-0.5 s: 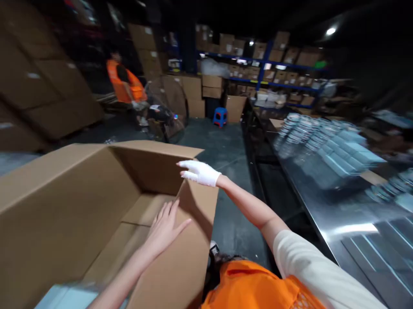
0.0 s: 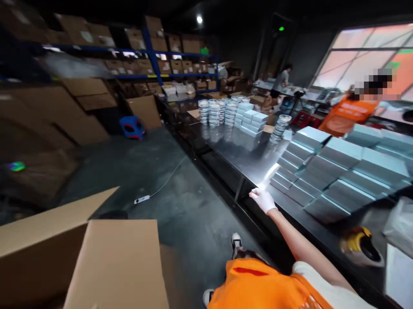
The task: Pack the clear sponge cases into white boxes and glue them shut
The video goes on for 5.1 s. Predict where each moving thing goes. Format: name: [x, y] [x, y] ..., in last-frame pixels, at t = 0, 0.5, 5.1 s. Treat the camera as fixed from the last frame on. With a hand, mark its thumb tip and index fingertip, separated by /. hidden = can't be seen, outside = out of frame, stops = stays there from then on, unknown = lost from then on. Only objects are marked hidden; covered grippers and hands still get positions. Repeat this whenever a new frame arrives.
right hand: [251, 194]/[250, 196] [300, 164]/[297, 160] [96, 259]/[78, 266]

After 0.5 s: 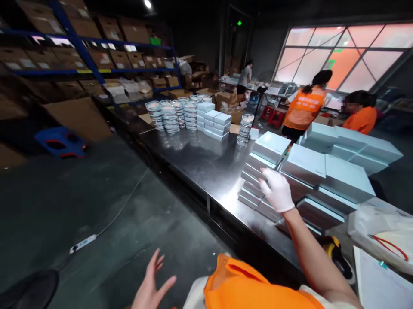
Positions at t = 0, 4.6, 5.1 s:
left hand: [171, 272]/[154, 244] outside unknown
right hand: [261, 179]/[259, 172] outside [243, 214]/[240, 210]

